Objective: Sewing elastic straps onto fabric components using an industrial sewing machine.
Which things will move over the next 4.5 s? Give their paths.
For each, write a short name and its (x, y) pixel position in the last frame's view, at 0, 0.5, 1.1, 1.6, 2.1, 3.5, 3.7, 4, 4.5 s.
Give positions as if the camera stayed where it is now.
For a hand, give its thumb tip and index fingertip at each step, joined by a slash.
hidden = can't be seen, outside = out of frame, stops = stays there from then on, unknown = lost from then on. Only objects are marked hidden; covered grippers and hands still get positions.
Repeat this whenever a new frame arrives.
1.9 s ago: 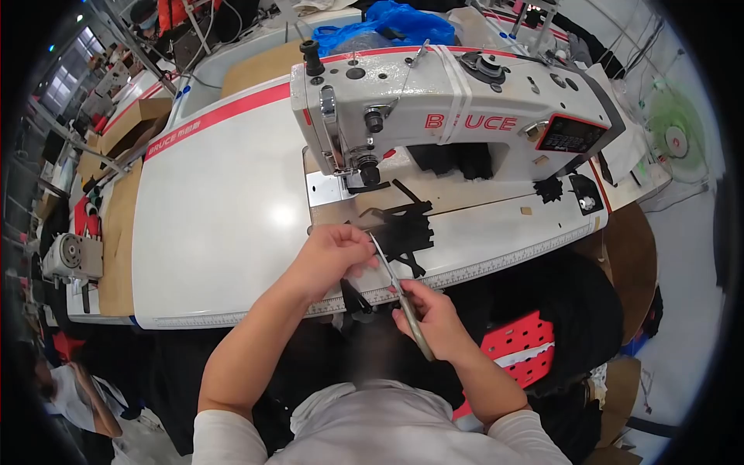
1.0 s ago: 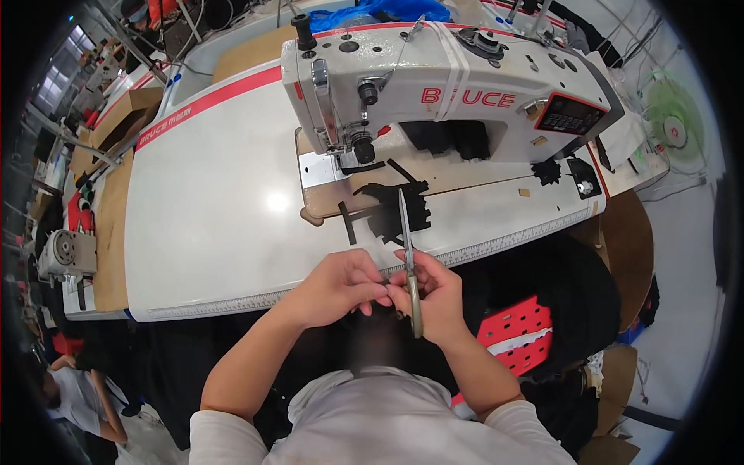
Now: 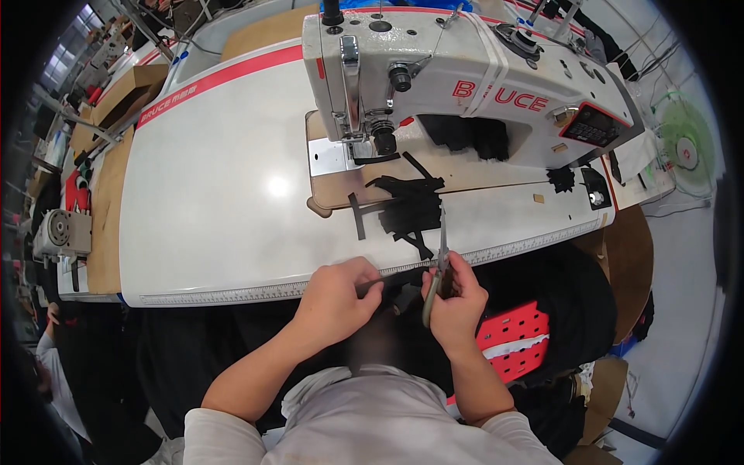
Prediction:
large metal scissors: (442, 264) (440, 265) (441, 265) (441, 265) (485, 239) (418, 262) (428, 268) (444, 266) (443, 265)
long black elastic strap: (395, 277) (395, 279) (395, 277) (395, 277) (359, 271) (388, 276) (398, 283) stops
left hand: (375, 288)/(369, 283) (374, 289)/(368, 284) (375, 290)/(370, 282) (376, 290)/(369, 282) (392, 226)/(388, 227) (384, 278)/(377, 276) (393, 286)/(388, 283) (373, 288)/(369, 286) (373, 287)/(365, 283)
right hand: (426, 275)/(443, 253) (424, 278)/(443, 253) (424, 275)/(443, 252) (427, 274)/(442, 252) (452, 254)/(480, 229) (394, 286)/(407, 244) (400, 290)/(413, 252) (426, 278)/(445, 254) (427, 277)/(444, 254)

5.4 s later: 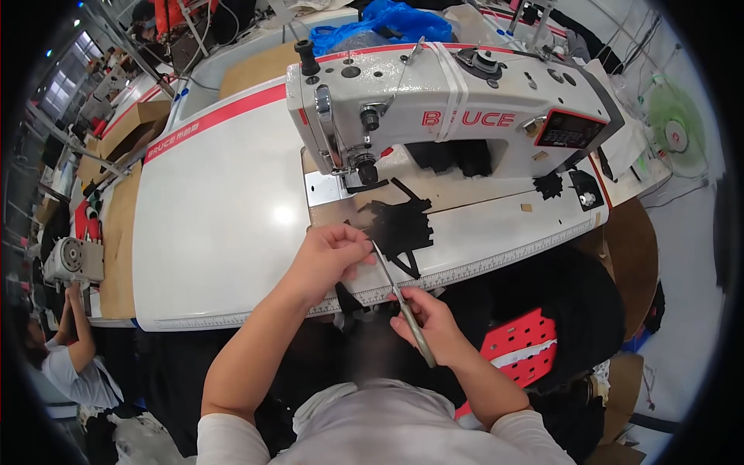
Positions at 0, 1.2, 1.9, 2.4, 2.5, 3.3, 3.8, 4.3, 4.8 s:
large metal scissors: (402, 302) (410, 283) (416, 293) (432, 282) (435, 278) (434, 276) (429, 276) (442, 277) (402, 297)
long black elastic strap: (348, 295) (386, 299) (394, 305) (399, 300) (399, 297) (395, 296) (392, 294) (355, 291) (352, 286)
left hand: (371, 242)/(368, 245) (385, 302)/(380, 301) (378, 308)/(376, 305) (381, 309)/(376, 305) (380, 307)/(374, 302) (378, 304)/(373, 300) (374, 305)/(368, 301) (381, 249)/(377, 250) (365, 227)/(364, 229)
right hand: (392, 324)/(393, 299) (390, 305)/(401, 268) (405, 316)/(411, 288) (421, 301)/(434, 272) (423, 299)/(436, 269) (424, 293)/(436, 266) (423, 293)/(433, 266) (428, 293)/(437, 267) (396, 320)/(388, 298)

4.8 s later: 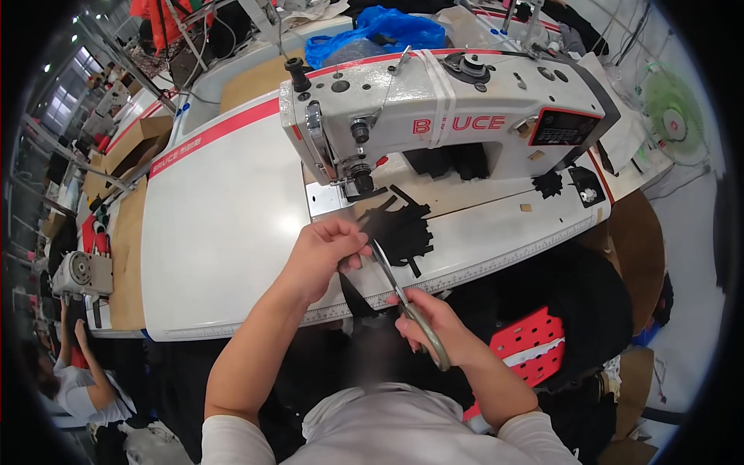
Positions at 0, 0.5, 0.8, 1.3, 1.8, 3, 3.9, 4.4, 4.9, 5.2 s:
large metal scissors: (403, 302) (399, 291) (401, 289) (399, 271) (411, 273) (456, 284) (441, 282) (440, 282) (439, 281) (457, 264)
long black elastic strap: (353, 294) (350, 297) (348, 295) (366, 279) (385, 301) (358, 324) (396, 301) (394, 300) (395, 298) (364, 268)
left hand: (363, 235)/(362, 238) (365, 247)/(367, 250) (363, 245)/(362, 248) (363, 281)/(357, 278) (384, 303)/(378, 300) (359, 354)/(355, 333) (373, 314)/(369, 307) (373, 311)/(370, 306) (375, 309)/(370, 303) (378, 268)/(374, 268)
right hand: (397, 325)/(390, 304) (395, 311)/(395, 287) (403, 307)/(397, 285) (386, 291)/(394, 256) (391, 297)/(399, 258) (435, 307)/(445, 272) (425, 293)/(438, 275) (424, 297)/(440, 273) (425, 292)/(437, 271) (430, 286)/(450, 260)

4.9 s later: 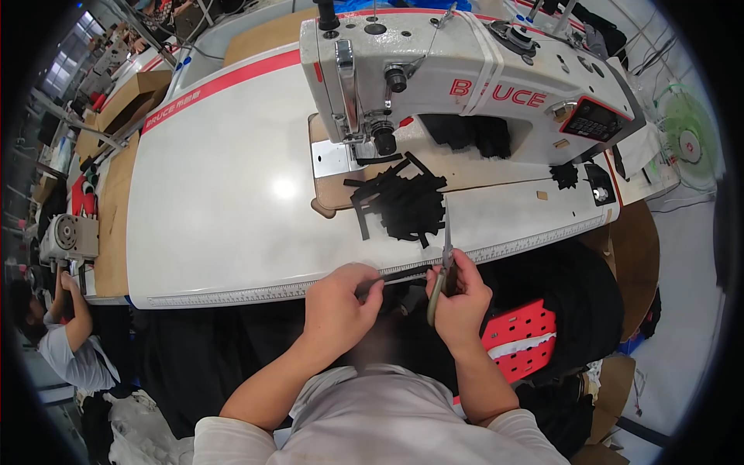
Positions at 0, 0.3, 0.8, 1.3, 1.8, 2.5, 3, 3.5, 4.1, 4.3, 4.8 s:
large metal scissors: (448, 260) (471, 245) (404, 281) (406, 269) (426, 259) (443, 262) (445, 264) (445, 263) (459, 273) (457, 271) (450, 266)
long black elastic strap: (400, 276) (370, 239) (355, 276) (351, 276) (390, 276) (398, 282) (399, 296) (398, 283) (416, 289) (414, 289) (405, 280)
left hand: (378, 285)/(372, 278) (385, 241)/(381, 240) (381, 223)/(379, 226) (372, 230)/(371, 230) (394, 285)/(391, 271) (381, 293)/(376, 282) (389, 304)/(387, 288) (382, 294)/(379, 281) (400, 304)/(405, 300) (396, 299)/(401, 299) (386, 291)/(382, 282)
right hand: (432, 271)/(447, 250) (441, 265)/(464, 240) (395, 302)/(395, 277) (396, 293)/(397, 265) (400, 281)/(413, 244) (426, 278)/(443, 251) (429, 276)/(444, 253) (429, 274)/(444, 251) (435, 286)/(454, 259) (434, 286)/(453, 256) (431, 277)/(452, 252)

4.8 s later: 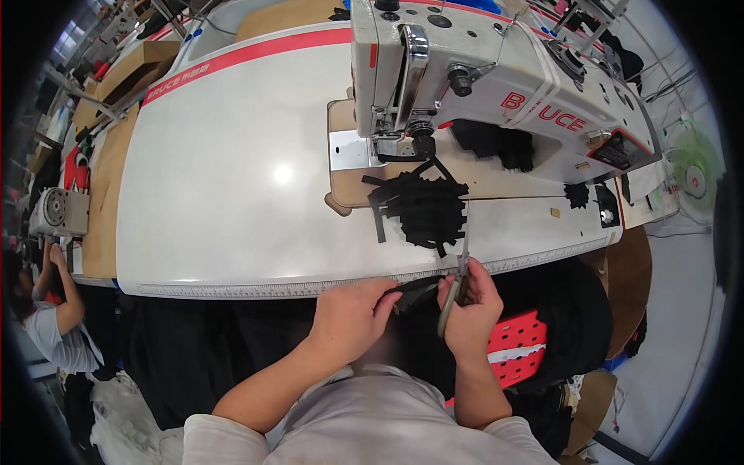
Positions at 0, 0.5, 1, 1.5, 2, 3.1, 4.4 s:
large metal scissors: (460, 273) (462, 270) (456, 270) (461, 265) (423, 291) (430, 256) (442, 266)
long black elastic strap: (415, 285) (414, 281) (411, 283) (415, 278) (374, 277) (393, 268) (410, 286)
left hand: (396, 295)/(393, 285) (392, 292)/(385, 284) (385, 293)/(380, 287) (389, 279)/(385, 277) (402, 216)/(400, 216) (394, 272)/(388, 270) (410, 299)/(395, 295)
right hand: (441, 283)/(463, 259) (442, 278)/(462, 259) (441, 280)/(457, 260) (446, 276)/(467, 251) (411, 321)/(412, 291) (406, 284)/(417, 244) (415, 291)/(428, 250)

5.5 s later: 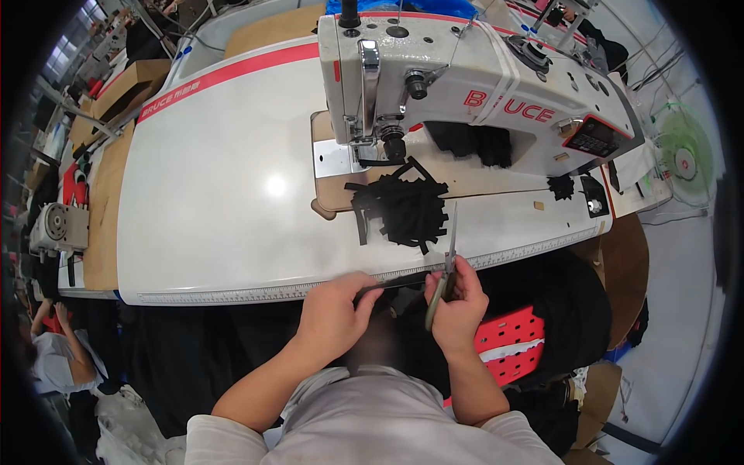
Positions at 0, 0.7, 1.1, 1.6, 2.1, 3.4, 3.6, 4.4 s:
large metal scissors: (449, 267) (447, 267) (446, 267) (466, 234) (406, 287) (420, 256) (422, 258) (442, 270)
long black elastic strap: (400, 281) (399, 279) (401, 280) (379, 244) (351, 277) (386, 270) (389, 274) (389, 289)
left hand: (377, 292)/(375, 285) (375, 291)/(373, 283) (375, 290)/(373, 284) (388, 249)/(386, 243) (382, 220)/(381, 220) (385, 275)/(376, 270) (386, 276)/(375, 273) (374, 302)/(371, 291)
right hand: (428, 277)/(448, 256) (429, 276)/(446, 257) (429, 275)/(445, 256) (443, 252)/(468, 228) (396, 313)/(395, 285) (392, 282)/(405, 240) (395, 284)/(408, 242) (420, 282)/(443, 259)

